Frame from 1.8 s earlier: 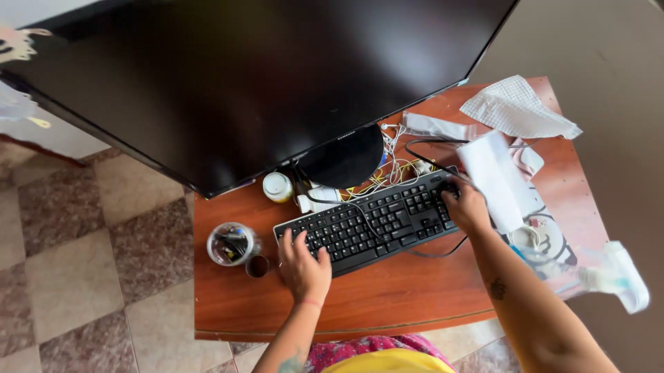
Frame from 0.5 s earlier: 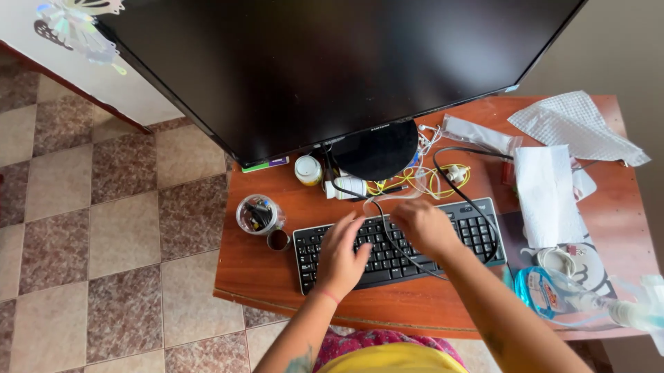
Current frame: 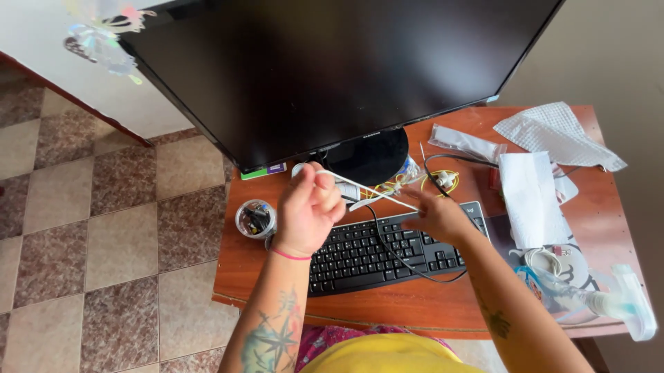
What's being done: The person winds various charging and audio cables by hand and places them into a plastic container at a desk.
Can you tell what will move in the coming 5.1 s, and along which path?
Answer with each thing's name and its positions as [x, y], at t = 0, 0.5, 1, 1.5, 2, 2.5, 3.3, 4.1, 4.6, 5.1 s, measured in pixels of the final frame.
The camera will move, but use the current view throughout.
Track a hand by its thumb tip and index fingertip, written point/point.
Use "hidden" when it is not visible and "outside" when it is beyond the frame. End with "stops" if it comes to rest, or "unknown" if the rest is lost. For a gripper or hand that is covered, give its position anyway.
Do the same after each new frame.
white wired earphones: [363, 192] [341, 212] [346, 232] [334, 239] [361, 240] [372, 247] [362, 226] [354, 225] [350, 228] [350, 233]
left hand: [310, 167]/[322, 185] [306, 208]/[322, 210] [350, 217]/[349, 217] [294, 262]/[308, 262] [315, 274]/[315, 290] [346, 235]/[348, 241] [322, 250]/[327, 267] [300, 253]/[307, 266] [296, 252]/[304, 261] [287, 261]/[295, 270]
right hand: [403, 227]/[404, 194] [418, 141]/[421, 147] [372, 222]/[340, 185] [366, 202]/[362, 205] [461, 203]/[461, 219] [349, 238]/[347, 239] [408, 181]/[407, 174] [406, 186]/[404, 182] [400, 205]/[404, 193] [395, 175]/[404, 173]

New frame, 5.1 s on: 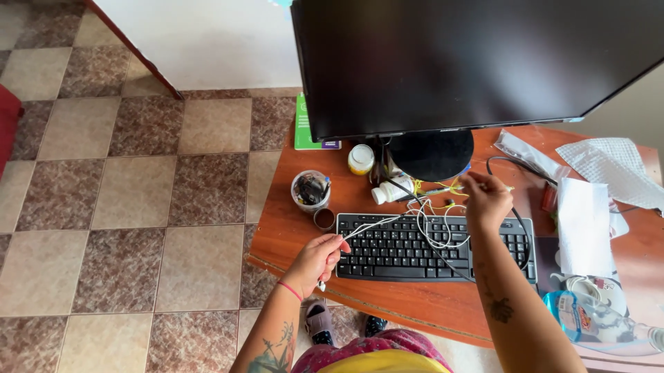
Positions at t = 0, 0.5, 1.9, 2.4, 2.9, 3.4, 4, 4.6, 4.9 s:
white wired earphones: [405, 222] [403, 218] [356, 226] [383, 227] [386, 219] [372, 216] [388, 217] [385, 215] [381, 216]
left hand: [341, 236]/[347, 246] [328, 241]/[332, 250] [325, 180]/[341, 189] [370, 206]/[389, 230] [389, 216]/[396, 233] [357, 178]/[369, 194] [357, 182]/[374, 198] [351, 176]/[365, 201] [382, 200]/[387, 220]
right hand: [460, 174]/[469, 174] [314, 182]/[310, 174] [370, 252]/[368, 250] [394, 210]/[396, 215] [381, 249]/[385, 256] [381, 246]/[376, 248] [391, 246]/[389, 251] [396, 227]/[397, 238] [382, 244]/[378, 247]

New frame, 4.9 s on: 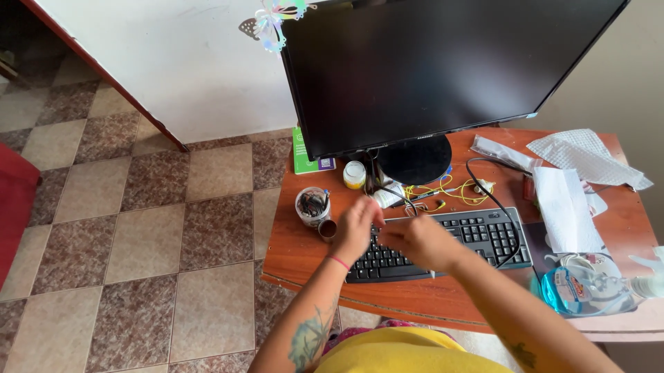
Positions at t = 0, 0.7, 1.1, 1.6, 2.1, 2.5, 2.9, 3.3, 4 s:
white wired earphones: [378, 214] [370, 218] [385, 245] [379, 256] [379, 265] [384, 272] [390, 294] [389, 292] [471, 316]
left hand: [376, 200]/[384, 219] [376, 191]/[386, 215] [376, 210]/[384, 240] [378, 224]/[380, 242] [380, 238]/[385, 248] [392, 253]/[393, 251] [400, 271]/[403, 267] [391, 281]/[394, 277] [475, 294]/[478, 300]
right hand: [382, 237]/[379, 241] [377, 244]/[375, 246] [391, 215]/[384, 213] [383, 245]/[380, 231] [368, 257]/[366, 244] [399, 256]/[398, 251] [398, 280]/[397, 269] [400, 280]/[397, 272] [489, 300]/[491, 295]

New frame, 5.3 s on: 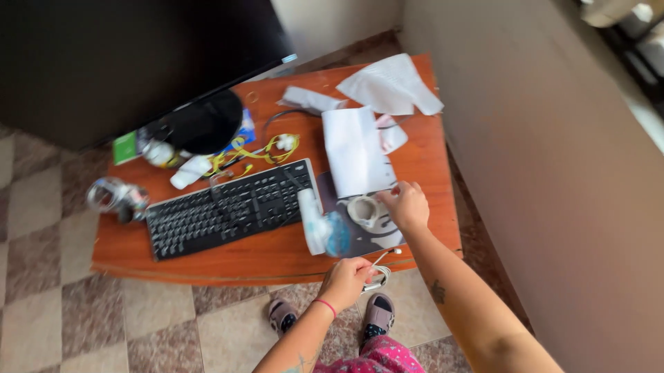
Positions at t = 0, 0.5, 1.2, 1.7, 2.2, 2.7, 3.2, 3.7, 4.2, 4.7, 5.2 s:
white wired earphones: [378, 275] [297, 272] [180, 244] [175, 223] [185, 210] [169, 229] [139, 246] [115, 273] [136, 262] [148, 259] [147, 260]
left hand: [373, 268]/[368, 284] [290, 267]/[295, 278] [171, 240]/[181, 241] [162, 216]/[172, 225] [174, 204]/[186, 208] [160, 224]/[169, 227] [137, 232]/[145, 230] [91, 262]/[103, 263] [135, 239]/[147, 251] [139, 241]/[149, 248] [131, 248]/[146, 248]
right hand: [378, 195]/[394, 199] [393, 163]/[398, 168] [252, 177]/[256, 175] [263, 141]/[266, 138] [253, 87]/[255, 82] [241, 141]/[244, 140] [127, 239]/[128, 223] [130, 256]/[128, 247] [124, 262]/[128, 246] [148, 250]/[147, 233] [152, 244]/[149, 239]

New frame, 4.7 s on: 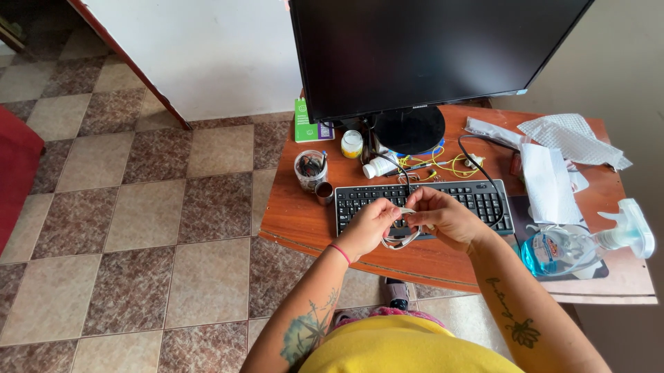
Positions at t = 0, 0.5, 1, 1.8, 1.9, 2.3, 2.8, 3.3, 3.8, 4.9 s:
white wired earphones: [400, 229] [403, 230] [404, 223] [383, 229] [382, 230] [379, 222] [382, 219] [381, 212] [384, 207] [385, 216]
left hand: [398, 210]/[399, 219] [398, 214]/[395, 219] [394, 207]/[392, 212] [385, 200]/[389, 212] [385, 199]/[388, 211] [387, 193]/[386, 206] [384, 191]/[385, 202] [395, 198]/[391, 202] [393, 191]/[393, 198] [394, 216]/[391, 217]
right hand: [407, 221]/[408, 205] [415, 215]/[411, 210] [411, 211]/[412, 210] [401, 208]/[394, 217] [399, 208]/[394, 219] [398, 210]/[388, 218] [390, 202]/[392, 204] [389, 202]/[400, 199] [390, 197]/[405, 197] [451, 180]/[450, 186]

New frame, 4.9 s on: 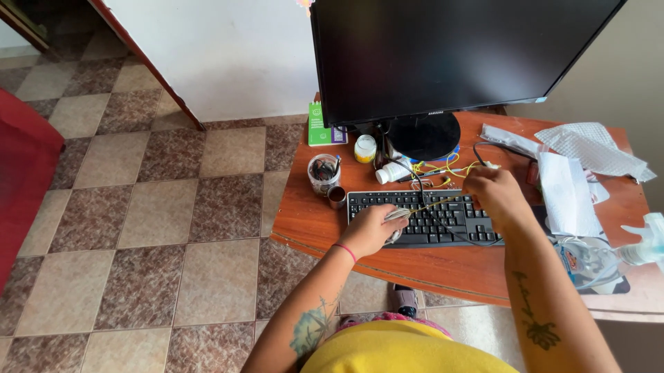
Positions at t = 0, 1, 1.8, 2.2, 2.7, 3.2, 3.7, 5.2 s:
white wired earphones: [396, 222] [409, 210] [367, 244] [393, 216] [392, 199] [395, 194] [389, 182] [395, 203]
thin rubber band: [436, 203] [420, 189] hidden hidden hidden hidden hidden hidden
left hand: [405, 221]/[402, 222] [401, 211]/[415, 193] [378, 244]/[377, 248] [404, 195]/[398, 196] [390, 172]/[389, 176] [391, 174]/[388, 179] [390, 168]/[386, 171] [406, 186]/[394, 169]
right hand: [464, 187]/[464, 193] [428, 185]/[425, 180] [549, 102]/[553, 111] [395, 197]/[393, 188] [387, 192]/[389, 179] [392, 186]/[395, 175] [384, 177]/[386, 177] [400, 168]/[399, 158]

